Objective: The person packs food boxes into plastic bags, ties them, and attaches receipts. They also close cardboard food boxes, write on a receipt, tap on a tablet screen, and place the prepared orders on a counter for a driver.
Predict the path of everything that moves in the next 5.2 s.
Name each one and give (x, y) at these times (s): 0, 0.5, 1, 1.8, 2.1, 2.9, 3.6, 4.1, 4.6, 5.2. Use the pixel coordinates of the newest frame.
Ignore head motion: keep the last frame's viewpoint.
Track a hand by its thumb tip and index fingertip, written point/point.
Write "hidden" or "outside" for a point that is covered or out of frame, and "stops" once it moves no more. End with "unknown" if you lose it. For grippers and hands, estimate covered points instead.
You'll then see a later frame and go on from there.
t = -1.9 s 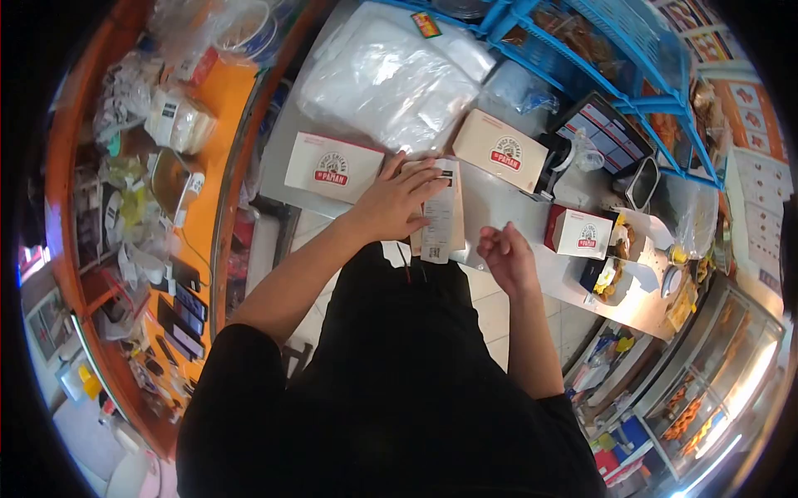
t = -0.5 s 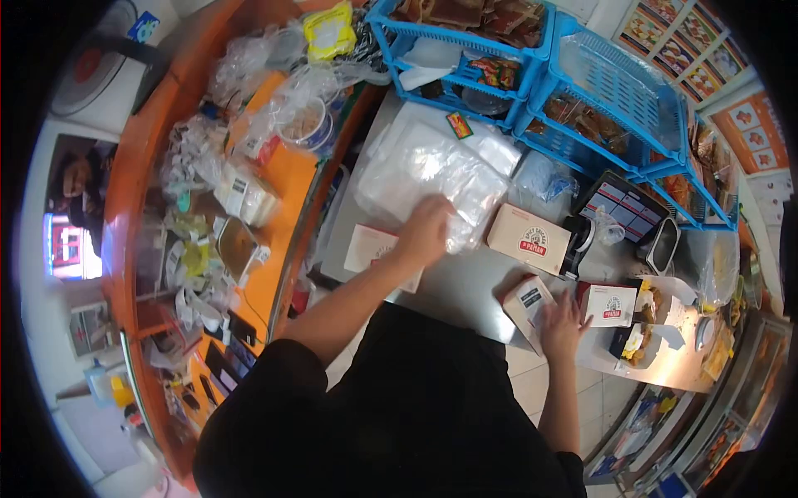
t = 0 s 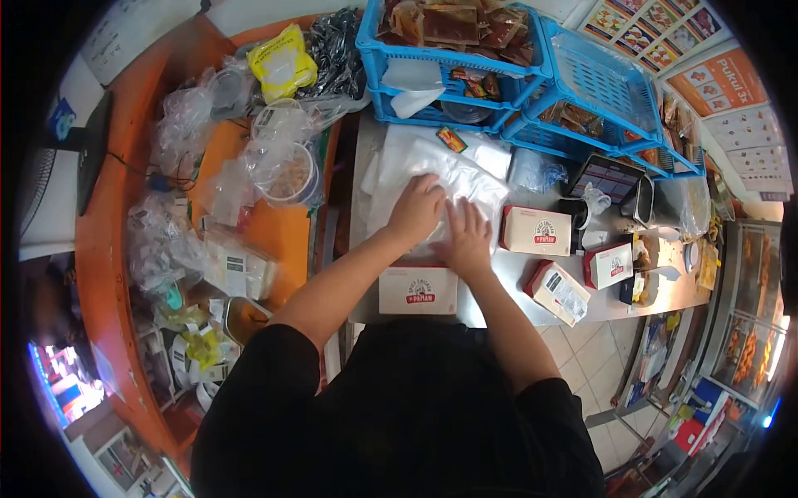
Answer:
clear plastic bag: (436, 199) (435, 209) (439, 201) (486, 342) (543, 355) (513, 321) (469, 297) (498, 294) (515, 283) (544, 283)
left hand: (442, 198)/(443, 183) (429, 204)/(433, 190) (433, 172)/(439, 174) (453, 288)/(417, 191) (462, 321)/(503, 287) (443, 253)/(446, 258) (447, 256)/(445, 262) (496, 273)/(494, 281) (444, 262)/(429, 267) (473, 291)/(478, 284)
right hand: (439, 239)/(451, 199) (449, 141)/(456, 125) (439, 238)/(467, 194) (486, 324)/(466, 306) (580, 318)/(568, 294) (579, 314)/(579, 276) (437, 282)/(449, 287) (495, 300)/(498, 299) (614, 281)/(611, 289) (609, 254)/(612, 239)

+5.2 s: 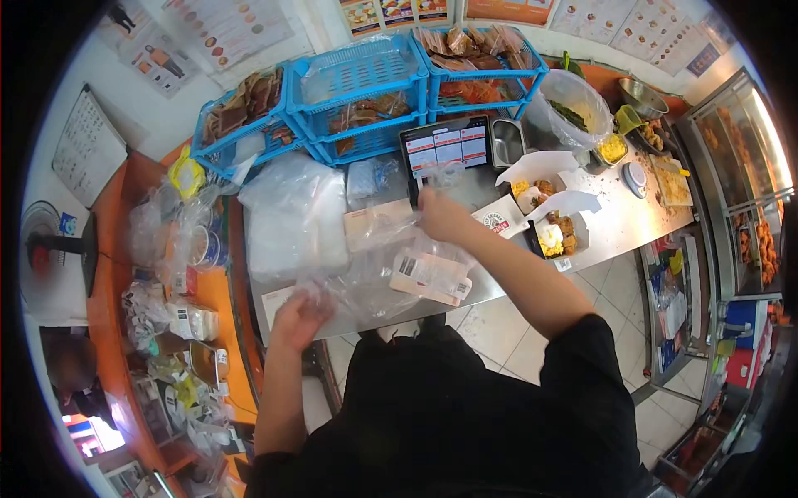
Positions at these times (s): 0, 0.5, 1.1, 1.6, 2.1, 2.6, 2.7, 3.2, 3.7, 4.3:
white and red food box: (284, 306) (284, 306) (284, 306) (299, 318) (310, 378) (301, 303) (294, 300) (295, 295) (281, 307) (290, 310)
clear plastic bag: (374, 268) (262, 274) (211, 257) (221, 225) (274, 317) (274, 308) (253, 311) (214, 319) (303, 314) (321, 317)
left hand: (299, 290)/(299, 283) (242, 283)/(249, 278) (199, 268)/(206, 267) (230, 259)/(237, 259) (279, 345)/(291, 352) (267, 340)/(274, 346) (258, 350)/(269, 353) (217, 330)/(224, 342) (302, 345)/(306, 336) (331, 362)/(338, 358)
right hand: (426, 211)/(425, 196) (341, 232)/(338, 225) (238, 240)/(236, 219) (307, 330)/(290, 297) (310, 403)/(319, 329) (283, 304)/(315, 271) (276, 301)/(312, 273) (287, 303)/(296, 271) (285, 326)/(284, 290) (304, 338)/(286, 306)

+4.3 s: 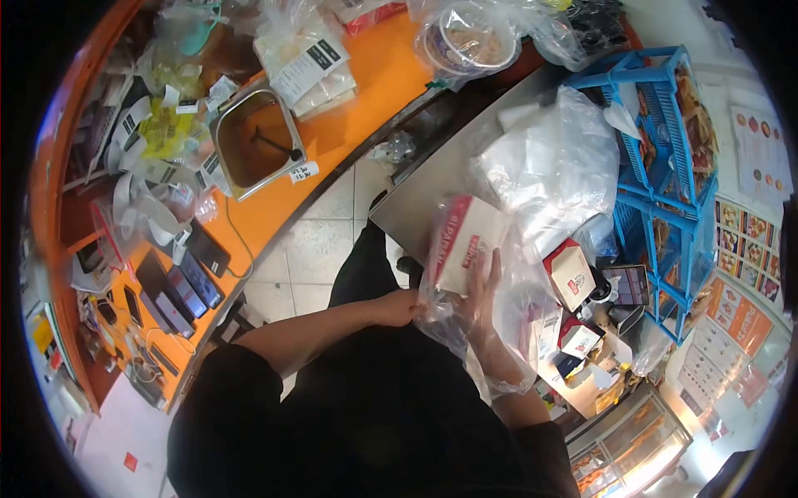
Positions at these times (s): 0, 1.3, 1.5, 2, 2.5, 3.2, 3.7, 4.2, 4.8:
white and red food box: (466, 247) (454, 228) (454, 228) (454, 228) (454, 228) (454, 228) (441, 234) (437, 222) (520, 285)
tan and red food box: (570, 274) (570, 274) (570, 274) (577, 270) (516, 321) (535, 309) (475, 271) (455, 254) (496, 285)
clear plastic bag: (480, 286) (489, 265) (487, 278) (539, 320) (540, 317) (502, 283) (467, 278) (462, 256) (543, 305)
left hand: (421, 307)/(425, 305) (501, 297)/(502, 285) (456, 195)/(467, 185) (533, 312)/(547, 285) (518, 312)/(557, 280) (502, 209)/(527, 181) (430, 225)/(418, 191) (446, 207)/(439, 193) (541, 225)/(547, 226)
right hand: (445, 283)/(479, 249) (454, 294)/(470, 273) (508, 317)/(502, 302) (568, 291)/(590, 253) (509, 335)/(526, 265) (491, 372)/(507, 370) (517, 306)/(506, 290) (495, 286)/(495, 281) (562, 353)/(583, 345)

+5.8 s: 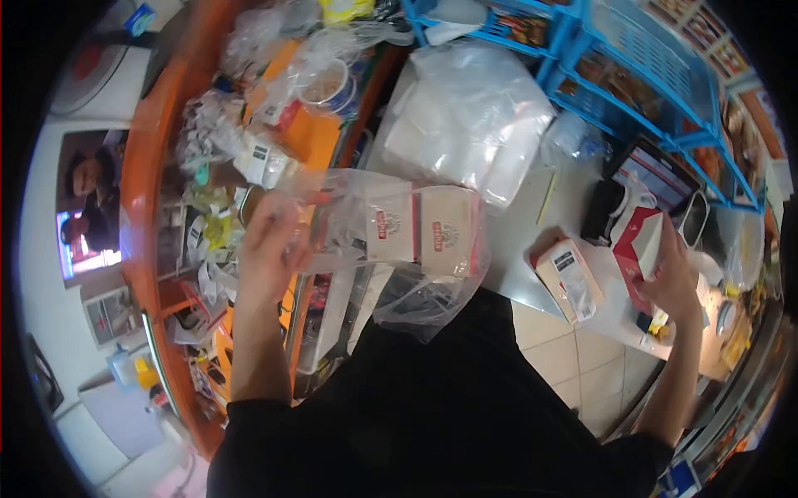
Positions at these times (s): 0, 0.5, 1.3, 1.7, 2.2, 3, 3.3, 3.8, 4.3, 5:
small white and red food box: (640, 253) (388, 217) (372, 215) stops
clear plastic bag: (399, 247) (312, 235) (393, 220) (394, 215) (380, 201) (346, 188) (340, 191) (322, 193) (314, 199) (386, 226)
thin translucent plastic glove: (454, 20) (454, 20) (454, 20) (454, 20) (481, 13) (515, 28) (503, 32) (499, 7) (507, 34) (436, 229)
left hand: (288, 203)/(300, 193) (294, 227)/(321, 218) (354, 235)/(341, 219) (334, 229)/(330, 237) (306, 215)/(311, 224) (302, 187)/(311, 199) (319, 207)/(321, 216) (305, 210)/(319, 209) (306, 205)/(312, 214) (388, 229)/(383, 229)
right hand: (635, 276)/(659, 210) (365, 229)/(404, 185) (546, 209)/(552, 201) (452, 16)/outside (511, 15)/outside (529, 13)/(522, 10) (510, 17)/(527, 19) (507, 3)/(509, 6) (531, 60)/(532, 55) (385, 294)/(391, 265)

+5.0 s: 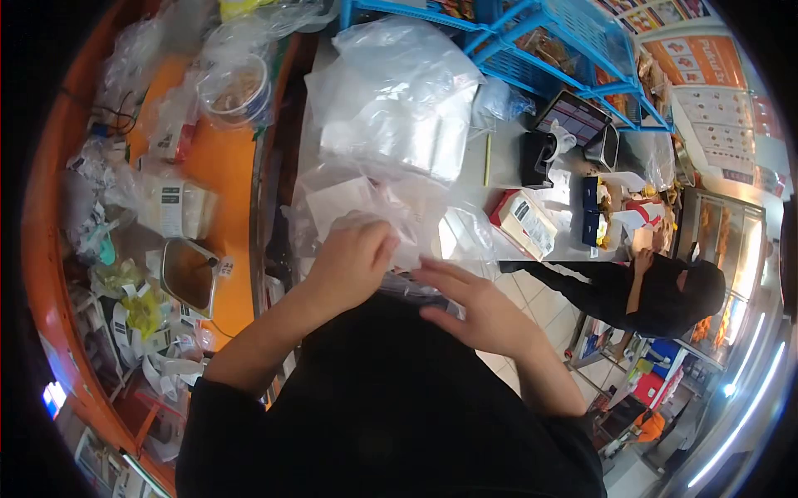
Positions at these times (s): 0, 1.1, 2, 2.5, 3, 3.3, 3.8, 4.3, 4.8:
tan and red food box with receipt: (524, 224) (524, 224) (532, 212) (385, 258) (352, 266) (416, 269) (443, 217) (438, 224) (431, 233)
small white and red food box: (343, 209) (343, 209) (343, 209) (343, 209) (343, 209) (347, 207) (353, 202) (362, 158) (368, 139)
clear plastic bag: (387, 230) (362, 220) (404, 233) (343, 257) (366, 256) (410, 276) (408, 233) (539, 246) (301, 160)
left hand: (392, 233)/(382, 235) (294, 207)/(306, 223) (292, 211)/(312, 219) (260, 242)/(295, 253) (283, 258)/(278, 224) (367, 220)/(376, 187) (432, 283)/(436, 274) (595, 473)/(621, 463) outside
right hand: (432, 301)/(424, 269) (419, 123)/(421, 115) (532, 232)/(545, 184) (417, 274)/(407, 198) (445, 327)/(488, 285) (448, 375)/(440, 370) (450, 253)/(468, 222) (427, 375)/(390, 243) (363, 231)/(366, 187)

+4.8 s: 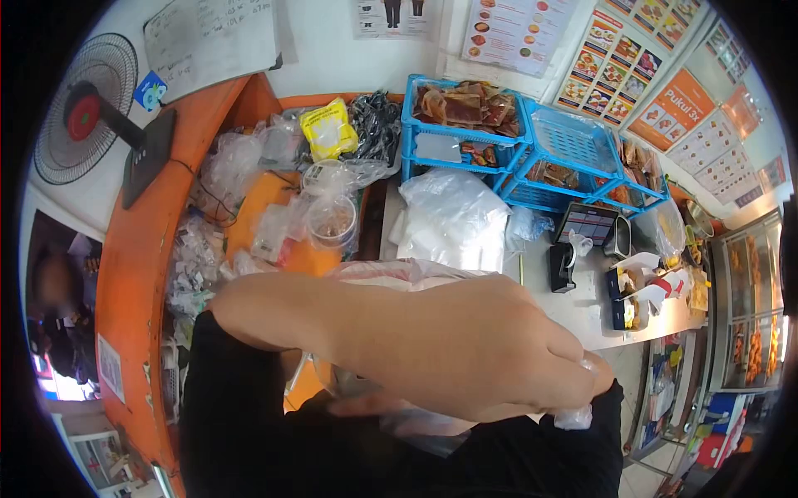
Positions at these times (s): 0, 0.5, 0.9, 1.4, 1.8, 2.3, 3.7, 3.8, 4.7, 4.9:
tan and red food box with receipt: (471, 322) (465, 327) (571, 313) (556, 305) (477, 333) stops
white and red food box: hidden (362, 288) (393, 226) hidden hidden hidden hidden hidden hidden hidden
small white and red food box: (430, 268) (429, 257) (491, 156) (485, 258) (447, 295) (428, 317) stops
clear plastic bag: (405, 274) (413, 295) (501, 246) (526, 278) (495, 314) (534, 320) (474, 315) stops
left hand: (538, 401)/(566, 397) (351, 283)/(348, 190) (468, 227)/(461, 194) (500, 286)/(511, 276) (436, 284)/(430, 276) (507, 340)/(518, 332) (467, 327)/(462, 328) (465, 332)/(460, 331) (469, 340)/(467, 335) (469, 342)/(466, 339)
right hand: (430, 325)/(431, 297) (482, 239)/(468, 232) (620, 73)/(549, 85) (594, 239)/(552, 209) (480, 314)/(473, 282) (569, 329)/(556, 312) (482, 333)/(480, 329) (477, 334)/(478, 330) stops

